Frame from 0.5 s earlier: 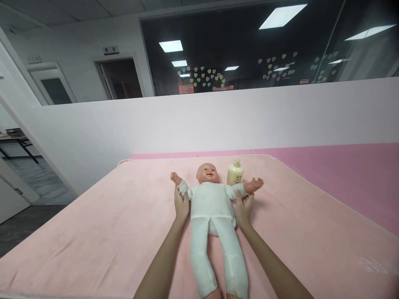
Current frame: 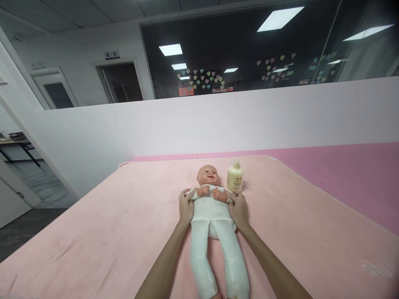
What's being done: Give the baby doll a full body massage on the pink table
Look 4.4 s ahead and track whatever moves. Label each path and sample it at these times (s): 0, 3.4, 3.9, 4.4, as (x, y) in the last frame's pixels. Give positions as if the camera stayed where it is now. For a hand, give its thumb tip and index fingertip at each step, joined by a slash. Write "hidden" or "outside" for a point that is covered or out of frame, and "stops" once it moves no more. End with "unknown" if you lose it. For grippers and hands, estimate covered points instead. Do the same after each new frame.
left hand: (190, 202)/(197, 189) (187, 195)/(184, 185) unknown
right hand: (233, 203)/(225, 192) (239, 197)/(242, 187) (237, 199)/(234, 186) (245, 198)/(247, 191)

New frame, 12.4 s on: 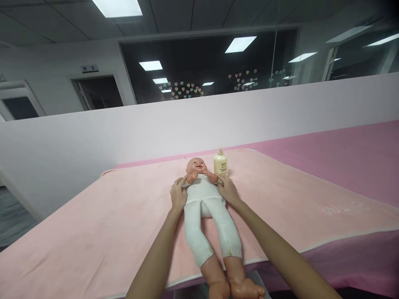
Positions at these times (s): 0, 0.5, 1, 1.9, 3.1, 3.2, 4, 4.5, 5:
left hand: (184, 189)/(187, 176) (168, 185)/(167, 180) (183, 182)/(184, 177) (185, 187)/(182, 180) (183, 182)/(185, 186) (183, 181)/(184, 186) (186, 188)/(184, 184) (185, 184)/(185, 183) (184, 183)/(185, 186)
right hand: (220, 184)/(214, 173) (228, 179)/(232, 174) (217, 180)/(214, 176) (219, 183)/(217, 178) (216, 179)/(214, 178) (215, 178)/(214, 178) (222, 183)/(220, 181) (216, 180)/(215, 179) (215, 179)/(216, 178)

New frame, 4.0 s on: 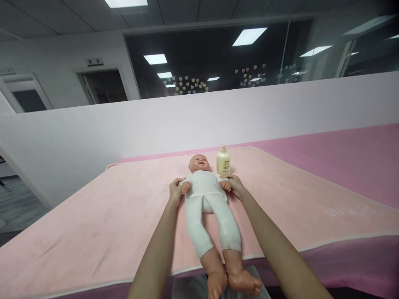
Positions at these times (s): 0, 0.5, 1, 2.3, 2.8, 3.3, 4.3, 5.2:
right hand: (224, 180)/(222, 177) (218, 176)/(217, 176) (217, 176)/(217, 175) (218, 175)/(217, 175) (222, 178)/(221, 178) (220, 176)/(217, 174) (222, 182)/(222, 179) (218, 177)/(217, 176)

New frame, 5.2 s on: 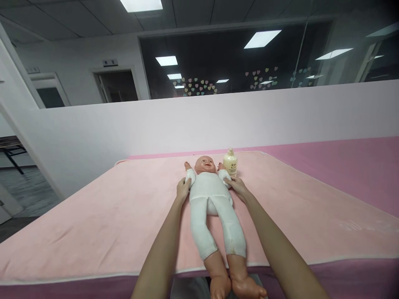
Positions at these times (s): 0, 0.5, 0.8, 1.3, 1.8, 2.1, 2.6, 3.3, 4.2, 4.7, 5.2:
left hand: (191, 180)/(191, 182) (191, 185)/(191, 181) (192, 179)/(191, 182) (194, 179)/(191, 182) (193, 187)/(190, 181) (190, 186)/(187, 181) (166, 183)/(164, 182) (194, 198)/(201, 190) (232, 291)/(228, 277) (199, 219)/(193, 194) (201, 216)/(202, 200)

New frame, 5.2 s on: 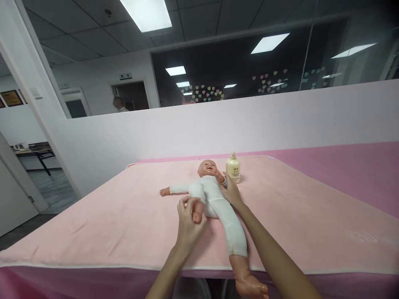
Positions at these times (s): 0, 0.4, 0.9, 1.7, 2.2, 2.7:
left hand: (199, 216)/(200, 201) (193, 237)/(185, 225) (194, 198)/(189, 193) (194, 201)/(188, 195) (196, 229)/(190, 215) (195, 202)/(191, 196)
right hand: (221, 184)/(222, 173) (243, 180)/(246, 181) (222, 184)/(221, 174) (229, 180)/(229, 173) (234, 179)/(236, 176) (228, 180)/(230, 174)

